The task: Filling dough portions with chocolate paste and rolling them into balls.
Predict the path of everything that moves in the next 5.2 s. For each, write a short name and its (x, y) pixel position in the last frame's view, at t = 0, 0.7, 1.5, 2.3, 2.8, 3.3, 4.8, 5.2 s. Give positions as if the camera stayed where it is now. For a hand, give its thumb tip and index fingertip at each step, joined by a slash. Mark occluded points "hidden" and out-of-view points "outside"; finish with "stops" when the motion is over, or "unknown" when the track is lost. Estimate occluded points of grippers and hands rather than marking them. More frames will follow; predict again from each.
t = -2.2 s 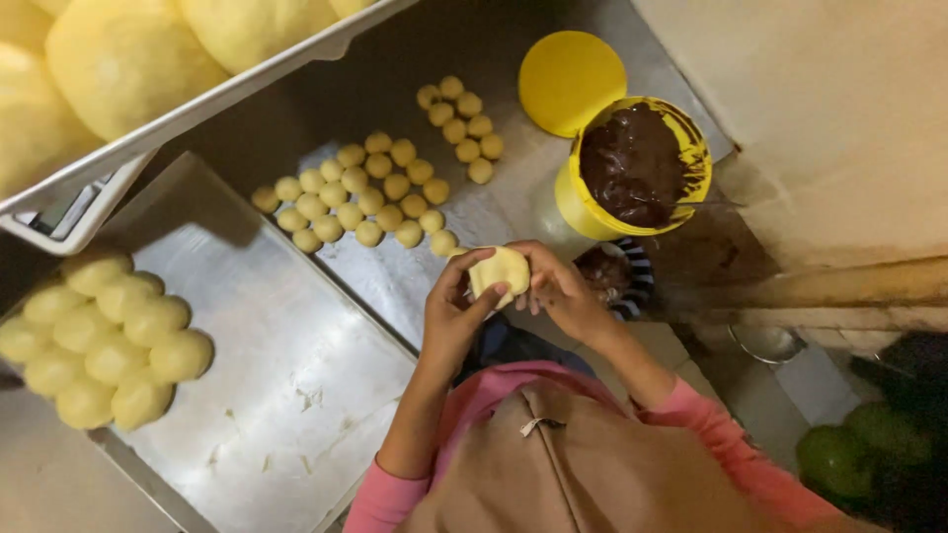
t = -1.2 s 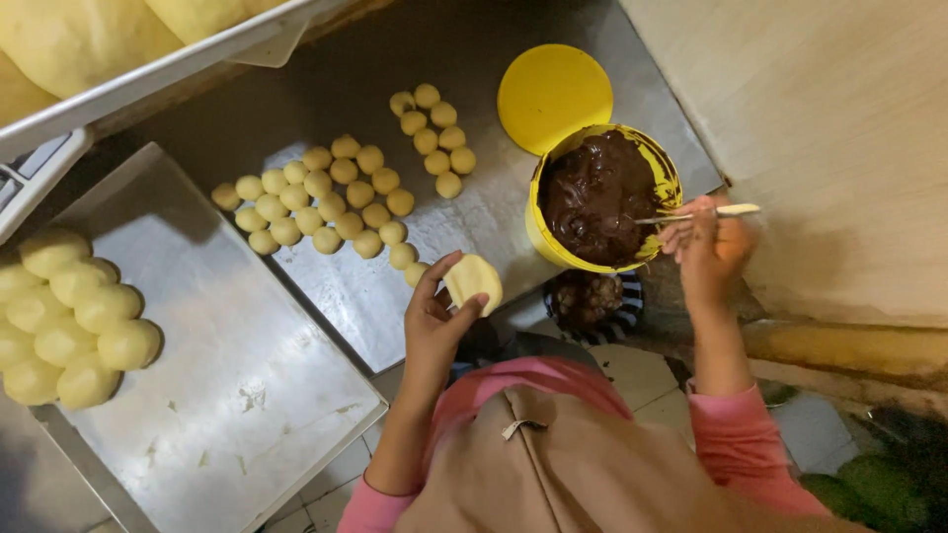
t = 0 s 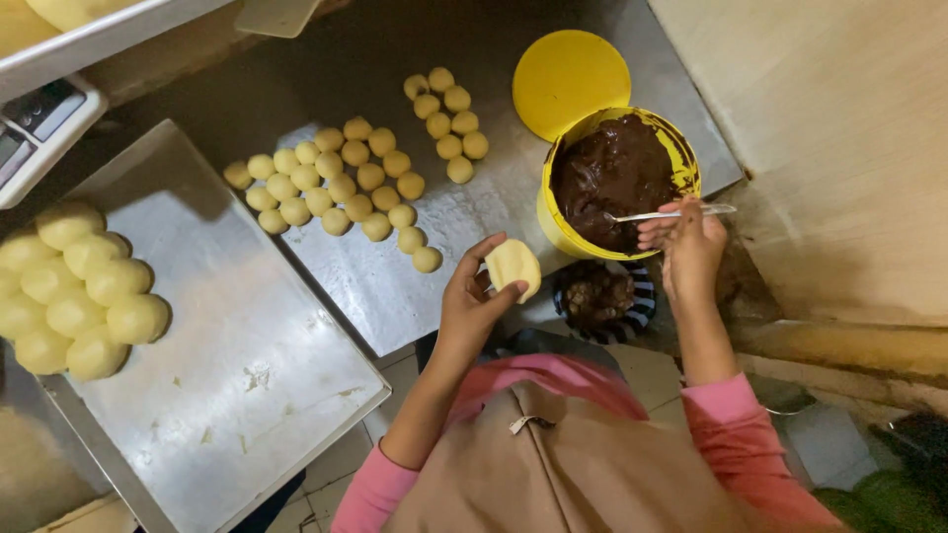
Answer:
small yellow dough portion: (514, 269) (556, 267) (561, 274) (569, 286) (557, 282) (558, 274) (576, 294) (573, 297)
metal spoon: (664, 215) (709, 229) (651, 265) (651, 240) (677, 243) (705, 258) (675, 242) (675, 242)
left hand: (527, 289)/(502, 239) (559, 297)/(547, 232) (578, 309)/(551, 233) (565, 329)/(564, 247) (549, 320)/(547, 242) (563, 314)/(542, 234) (586, 340)/(568, 249) (587, 337)/(566, 254)
right hand: (698, 198)/(666, 210) (766, 210)/(731, 227) (720, 238)/(686, 260) (696, 200)/(678, 224) (741, 207)/(713, 230) (785, 224)/(746, 252) (593, 327)/(600, 319) (601, 335)/(605, 326)

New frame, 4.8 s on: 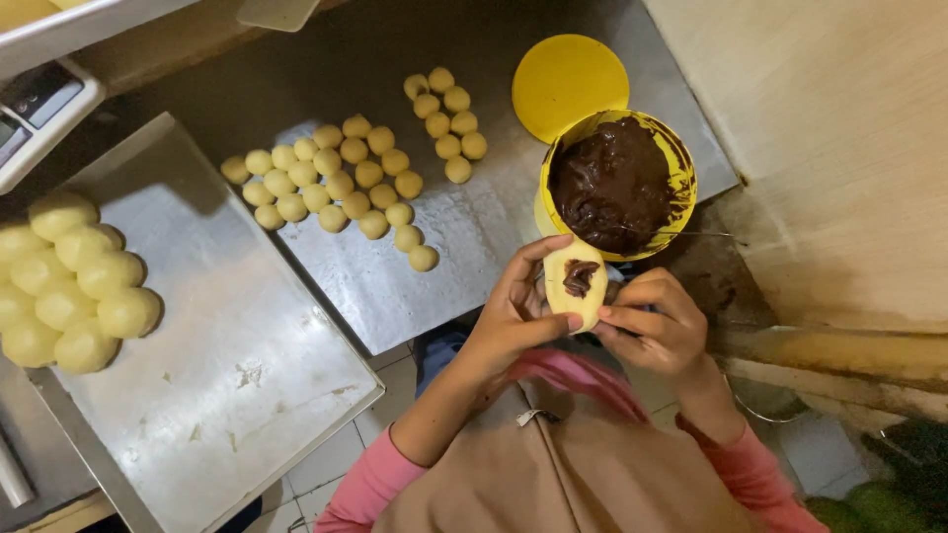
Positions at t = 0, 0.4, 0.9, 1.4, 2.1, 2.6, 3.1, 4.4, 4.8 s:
small yellow dough portion: (575, 283) (572, 286) (577, 283) (575, 285) (553, 293) (547, 284) (562, 274) (564, 272) (545, 296)
left hand: (584, 328)/(568, 239) (585, 325)/(566, 242) (594, 316)/(559, 238) (582, 312)/(574, 264) (584, 330)/(528, 245) (554, 298)/(537, 272) (550, 292)/(550, 283) (562, 319)/(556, 266) (553, 324)/(527, 302)
right hand: (591, 317)/(598, 308) (599, 324)/(604, 315) (622, 314)/(624, 307) (603, 303)/(635, 274) (584, 291)/(575, 266) (556, 317)/(569, 257) (579, 284)/(585, 263) (583, 278)/(576, 262) (577, 311)/(536, 286)

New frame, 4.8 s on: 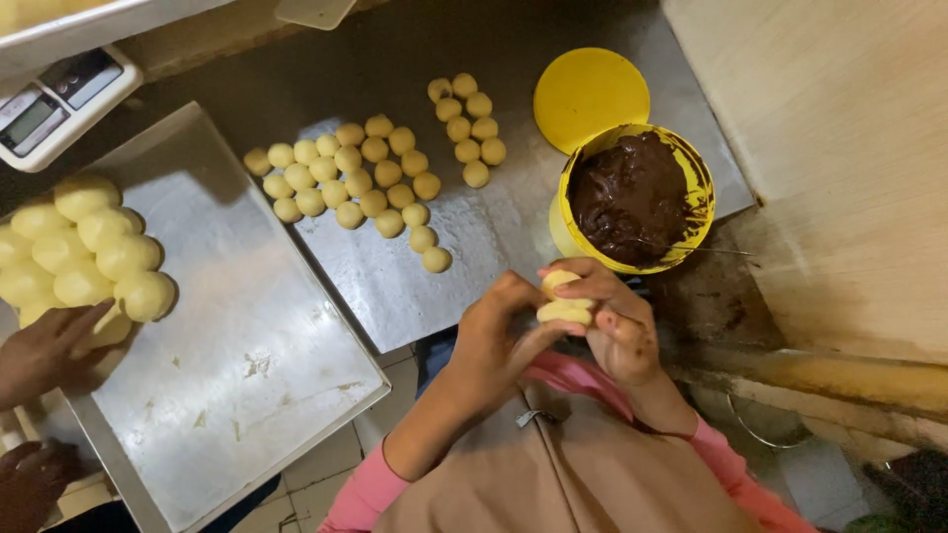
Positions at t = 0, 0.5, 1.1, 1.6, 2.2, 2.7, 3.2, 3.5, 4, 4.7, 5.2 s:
small yellow dough portion: (564, 301) (576, 311) (571, 293) (581, 289) (590, 307) (588, 314) (583, 314) (574, 298) (590, 290) (578, 288) (587, 297)
left hand: (571, 328)/(547, 305) (577, 333)/(567, 299) (571, 342)/(563, 285) (563, 306)/(577, 296) (574, 320)/(585, 303) (579, 337)/(600, 312) (570, 325)/(581, 308) (552, 305)/(569, 293) (566, 311)/(578, 300) (572, 307)/(575, 298) (569, 308)/(583, 291)
right hand: (596, 316)/(555, 290) (593, 326)/(606, 264) (600, 277)/(581, 280) (619, 266)/(595, 267) (595, 315)/(602, 260) (581, 327)/(590, 271) (600, 354)/(580, 283) (573, 322)/(584, 269) (615, 279)/(593, 263) (598, 291)/(576, 261) (603, 309)/(594, 261)

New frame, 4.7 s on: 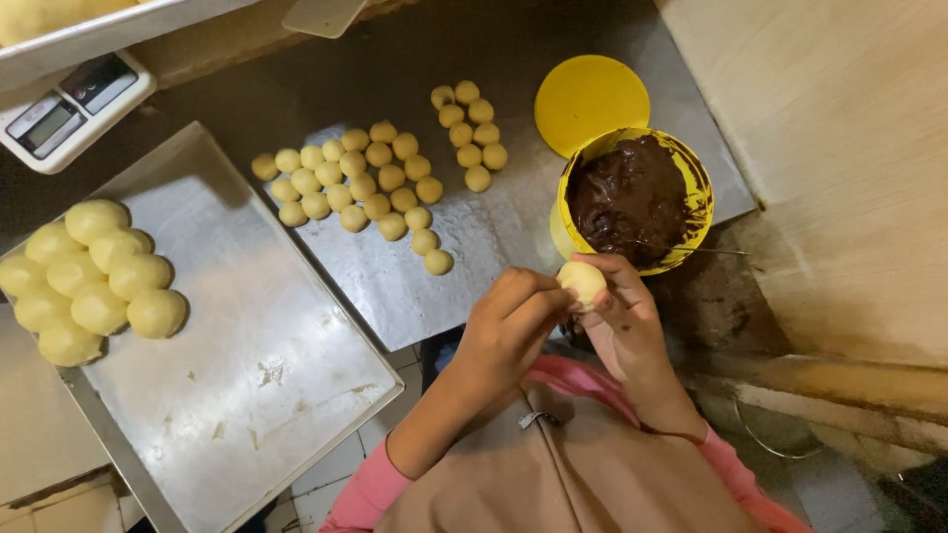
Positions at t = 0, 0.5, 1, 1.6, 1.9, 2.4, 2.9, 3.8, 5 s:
small yellow dough portion: (581, 284) (589, 292) (582, 298) (584, 288) (586, 281) (574, 276) (522, 300) (490, 331) (521, 183)
left hand: (575, 302)/(577, 294) (572, 303)/(585, 286) (571, 317)/(571, 299) (574, 308)/(579, 305) (586, 304)/(582, 291) (581, 304)/(587, 295) (456, 240)/(523, 201) (429, 267)/(489, 226) (424, 274)/(432, 264)
right hand: (600, 288)/(578, 259) (605, 305)/(596, 259) (596, 310)/(584, 270) (600, 304)/(588, 266) (600, 294)/(597, 262) (599, 279)/(588, 253) (510, 321)/(497, 281) (461, 341)/(457, 323) (514, 184)/(534, 169)

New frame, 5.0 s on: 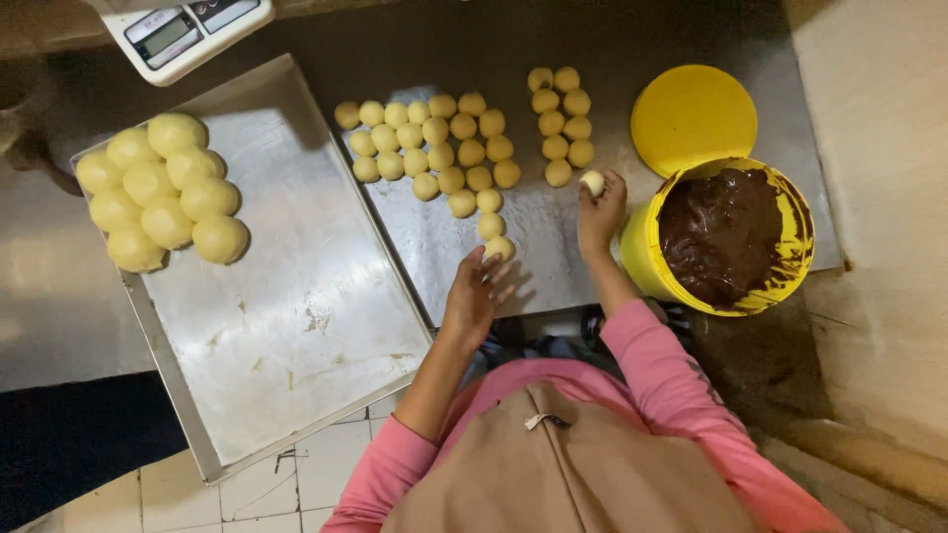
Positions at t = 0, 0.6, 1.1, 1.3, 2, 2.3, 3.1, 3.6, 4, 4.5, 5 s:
small yellow dough portion: (592, 184) (576, 170) (593, 179) stops
small yellow dough portion: (499, 249) (493, 244) (512, 242) (536, 243) (597, 269) (596, 272) (644, 279) (644, 288) (633, 287) (670, 286) (693, 290)
metal spoon: (800, 309) (800, 309) (800, 309) (800, 309) (800, 309) (800, 309) (800, 309) (810, 299) (792, 291) (813, 292) (851, 295)
left hand: (476, 254)/(483, 245) (493, 266)/(500, 243) (488, 231)/(491, 225) (518, 235)/(519, 227) (573, 266)/(573, 259) (563, 246)/(571, 256) (602, 281)/(596, 244) (611, 299)/(591, 247) (605, 298)/(583, 248) (644, 300)/(610, 252) (660, 310)/(659, 266)
right hand: (583, 181)/(608, 171) (573, 181)/(577, 154) (536, 234)/(529, 215) (537, 254)/(534, 228) (584, 240)/(578, 254) (584, 242)/(578, 249) (764, 328)/(808, 333) (803, 278)/(764, 287) (821, 278)/(785, 287) (849, 285)/(825, 295) (892, 298)/(870, 300)

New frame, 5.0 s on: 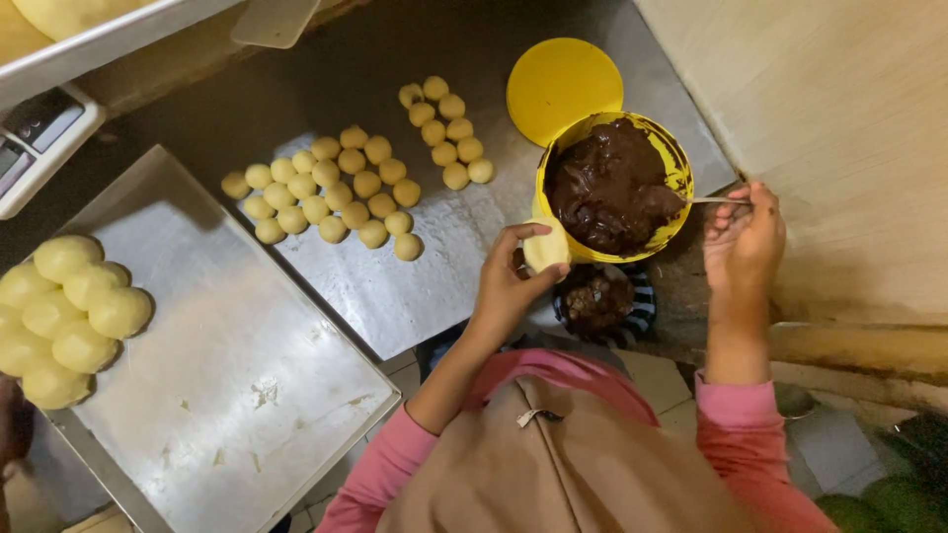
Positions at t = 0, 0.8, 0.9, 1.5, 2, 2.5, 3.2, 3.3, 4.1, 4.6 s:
small yellow dough portion: (545, 246) (558, 243) (556, 243) (561, 254) (574, 275) (571, 267) (548, 249) (548, 250) (557, 269) (546, 275)
metal spoon: (711, 200) (639, 263) (639, 263) (645, 249) (673, 243) (705, 246) (676, 227) (661, 232) stops
left hand: (563, 272)/(548, 232) (577, 273)/(552, 216) (576, 272)/(549, 214) (580, 293)/(555, 221) (567, 308)/(573, 238) (566, 305)/(566, 228) (568, 287)/(536, 218) (569, 289)/(535, 219) (572, 304)/(546, 229) (572, 313)/(540, 253)
right hand: (762, 189)/(743, 197) (659, 254)/(633, 261) (657, 258)/(631, 259) (691, 233)/(654, 245) (701, 231)/(681, 243) (751, 229)/(728, 241) (668, 213)/(652, 225) (662, 219)/(645, 232) (583, 295)/(586, 291) (571, 302)/(583, 284)

